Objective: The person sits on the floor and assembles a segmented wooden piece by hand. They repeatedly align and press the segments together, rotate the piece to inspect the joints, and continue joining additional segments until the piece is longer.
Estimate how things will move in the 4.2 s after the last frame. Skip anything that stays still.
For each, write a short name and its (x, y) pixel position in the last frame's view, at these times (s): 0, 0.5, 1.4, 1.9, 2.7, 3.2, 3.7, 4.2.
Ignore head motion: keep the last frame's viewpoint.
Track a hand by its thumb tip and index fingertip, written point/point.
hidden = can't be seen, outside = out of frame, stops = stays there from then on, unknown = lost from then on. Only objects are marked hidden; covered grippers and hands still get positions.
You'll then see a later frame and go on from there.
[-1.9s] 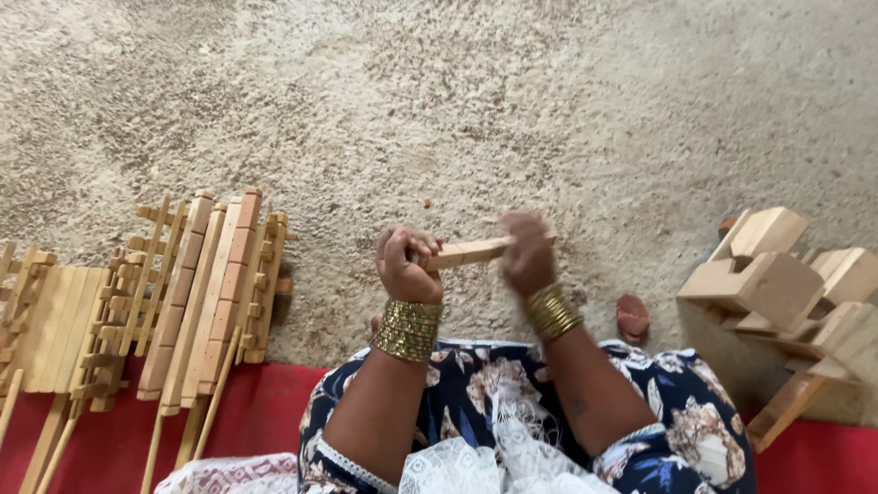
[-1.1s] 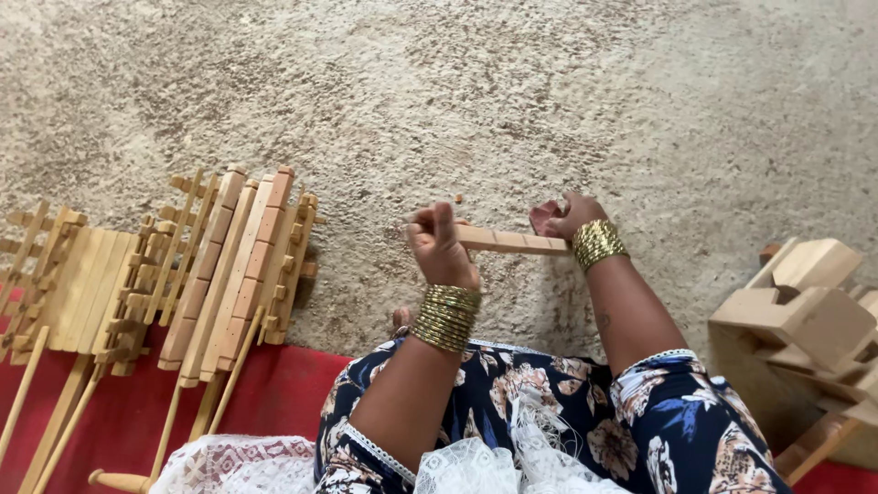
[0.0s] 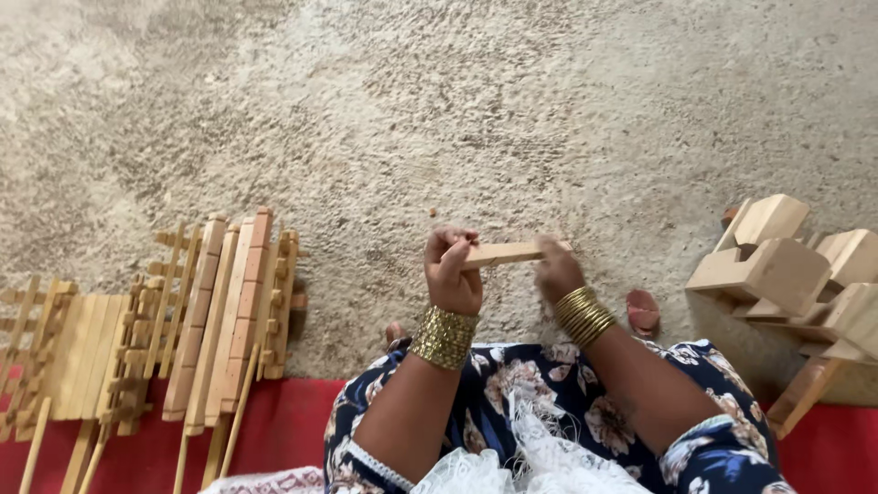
small reddish sandpaper piece: hidden hidden hidden (513, 244) (543, 234) (568, 228) (559, 243) (558, 240)
left hand: (461, 244)/(453, 241) (440, 234)/(462, 241) (455, 237)/(467, 227) (441, 241)/(448, 228) (442, 240)/(452, 226) (438, 241)/(446, 227) stops
right hand: (547, 252)/(536, 237) (559, 252)/(548, 241) (516, 251)/(501, 232) (522, 243)/(510, 233) (528, 231)/(541, 244) (560, 232)/(563, 227) (549, 250)/(550, 250) (549, 240)/(552, 253)

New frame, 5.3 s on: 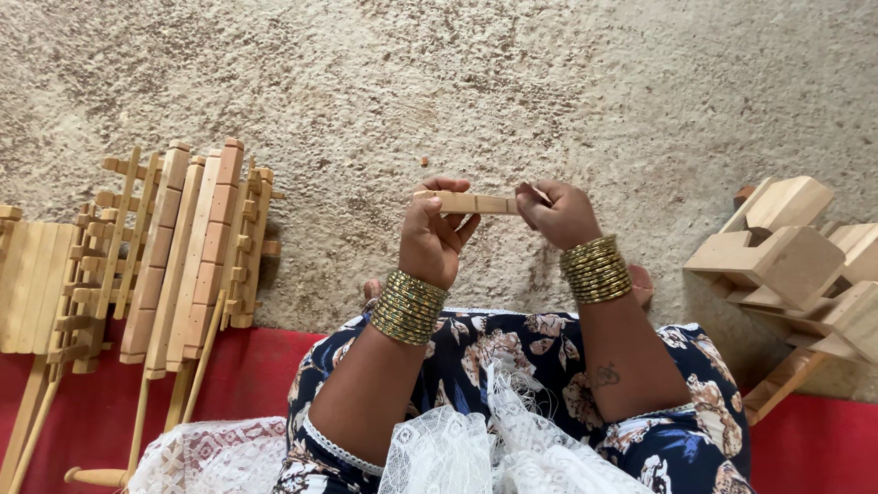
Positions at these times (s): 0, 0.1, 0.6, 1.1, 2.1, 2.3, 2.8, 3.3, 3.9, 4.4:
grooved wooden stick: (488, 204) (489, 203) (487, 204) (490, 209) (504, 218) (475, 203) (507, 213) (517, 225) (456, 209) (367, 195)
small reddish sandpaper piece: (531, 195) (521, 195) (509, 199) (509, 209) hidden hidden hidden hidden hidden hidden
left hand: (435, 200)/(446, 183) (437, 200)/(448, 184) (448, 203)/(456, 184) (459, 211)/(470, 183) (435, 206)/(434, 195) (397, 179)/(413, 179) (446, 190)/(451, 189) (485, 205)/(485, 208) (429, 187)/(451, 198) (332, 191)/(383, 180)
right hand: (521, 199)/(519, 208) (513, 198)/(516, 210) (506, 205)/(500, 212) (499, 216)/(499, 224) (485, 213)/(476, 186) (532, 200)/(522, 183) (477, 217)/(474, 186) (500, 231)/(506, 209) (513, 209)/(511, 212) (516, 221)/(514, 224)

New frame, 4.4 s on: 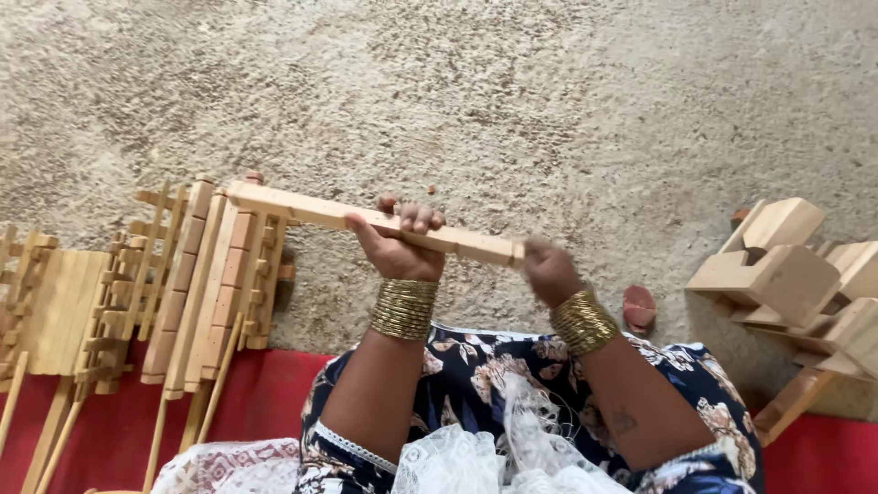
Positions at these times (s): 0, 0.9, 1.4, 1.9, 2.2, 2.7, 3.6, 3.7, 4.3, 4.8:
grooved wooden stick: (377, 222) (488, 234) (525, 289) (548, 315) (585, 291) (511, 258) (556, 251) (570, 253) (589, 242) (511, 228)
left hand: (345, 219)/(393, 208) (476, 231)/(498, 242) (521, 271)/(526, 273) (549, 302)/(551, 307) (569, 341)/(563, 322) (498, 274)/(517, 273) (529, 274)/(540, 283) (536, 283)/(548, 288) (562, 291)/(558, 290) (517, 258)/(521, 261)
right hand: (520, 245)/(518, 248) (483, 261)/(489, 222) (530, 232)/(533, 210) (562, 242)/(563, 210) (600, 220)/(616, 186) (495, 282)/(495, 257) (552, 223)/(563, 190) (569, 208)/(603, 173) (596, 210)/(605, 185) (508, 278)/(515, 243)

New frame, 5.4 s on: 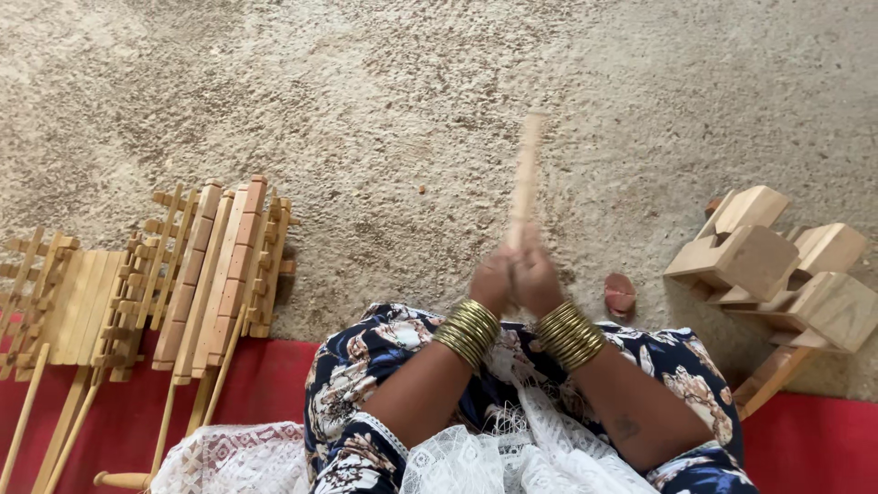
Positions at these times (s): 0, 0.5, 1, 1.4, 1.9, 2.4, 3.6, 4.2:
grooved wooden stick: (523, 213) (564, 257) (515, 221) (552, 247) (534, 257) (510, 242) (502, 236) (499, 237)
left hand: (509, 251)/(525, 262) (559, 307)/(554, 277) (505, 253)/(517, 263) (534, 271)/(544, 290) (517, 267)/(524, 272) (454, 222)/(489, 233) (465, 226)/(476, 211) (469, 228)/(481, 214)
right hand: (520, 244)/(534, 218) (589, 207)/(584, 214) (501, 246)/(498, 215) (556, 212)/(550, 195) (553, 208)/(535, 223) (524, 219)/(511, 223) (507, 238)/(504, 218) (508, 233)/(506, 227)

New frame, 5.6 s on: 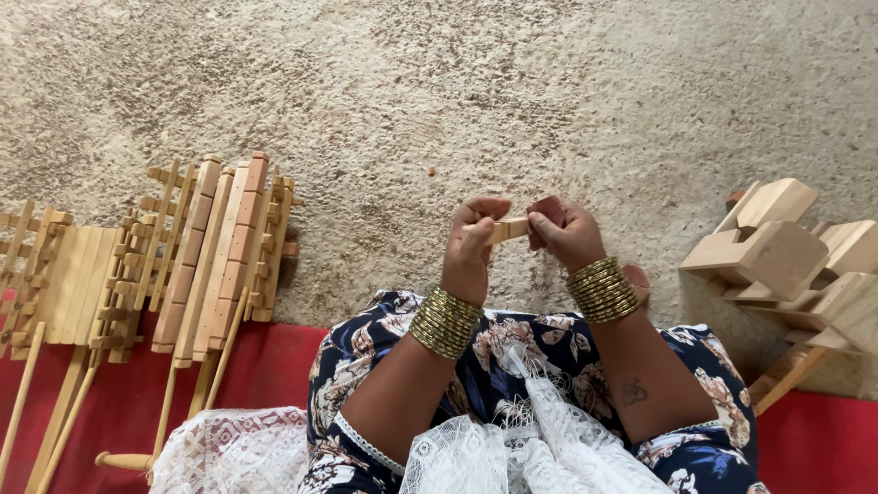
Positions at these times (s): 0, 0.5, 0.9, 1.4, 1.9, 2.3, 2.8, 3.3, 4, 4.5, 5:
grooved wooden stick: (519, 226) (510, 221) (515, 220) (519, 222) (522, 227) (514, 222) (519, 229) (516, 227) (502, 219) (510, 219) (514, 226)
small reddish sandpaper piece: (545, 211) (531, 219) (546, 214) (552, 213) (555, 209) (554, 224) (566, 212) (564, 217) (531, 213) (492, 237) (558, 213)
left hand: (491, 223)/(498, 203) (460, 210)/(468, 198) (466, 211)/(472, 200) (471, 215)/(476, 202) (485, 224)/(489, 205) (466, 217)/(472, 205) (481, 232)/(486, 209) (470, 228)/(465, 218) (431, 209)/(466, 205) (438, 210)/(480, 205) (468, 214)/(477, 206)
right hand: (535, 216)/(532, 216) (520, 224)/(522, 225) (539, 220)/(533, 223) (545, 218)/(549, 218) (547, 214)/(546, 211) (547, 235)/(545, 236) (557, 213)/(560, 209) (556, 220)/(563, 211) (526, 218)/(521, 219) (489, 232)/(488, 234) (546, 214)/(549, 222)

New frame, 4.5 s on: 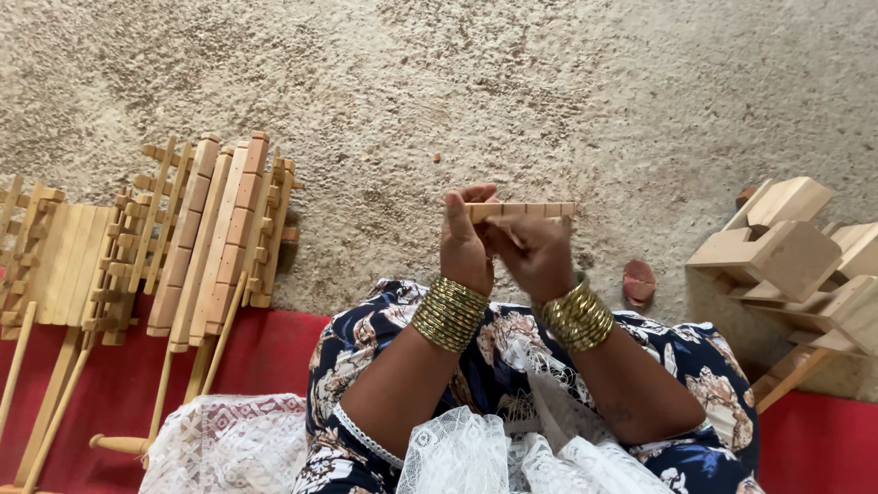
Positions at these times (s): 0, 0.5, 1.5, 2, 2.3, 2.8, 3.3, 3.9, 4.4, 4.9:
grooved wooden stick: (519, 210) (522, 217) (525, 215) (532, 216) (521, 211) (519, 216) (524, 219) (517, 204) (502, 202) (508, 199)
small reddish sandpaper piece: (499, 228) (565, 205) (577, 194) (495, 219) hidden hidden hidden (496, 228) (546, 191) hidden
left hand: (445, 198)/(488, 194) (475, 203)/(484, 195) (470, 205)/(482, 202) (475, 204)/(485, 199) (473, 199)/(483, 198) (460, 215)/(465, 199) (462, 203)/(460, 209) (477, 223)/(478, 218) (441, 187)/(448, 190) (419, 190)/(447, 178)
right hand: (496, 223)/(494, 224) (553, 205)/(555, 214) (575, 192)/(577, 183) (496, 232)/(487, 195) (527, 196)/(515, 209) (494, 204)/(489, 192) (544, 183)/(534, 201) (496, 220)/(480, 197) (543, 168)/(531, 171) (475, 211)/(470, 191)

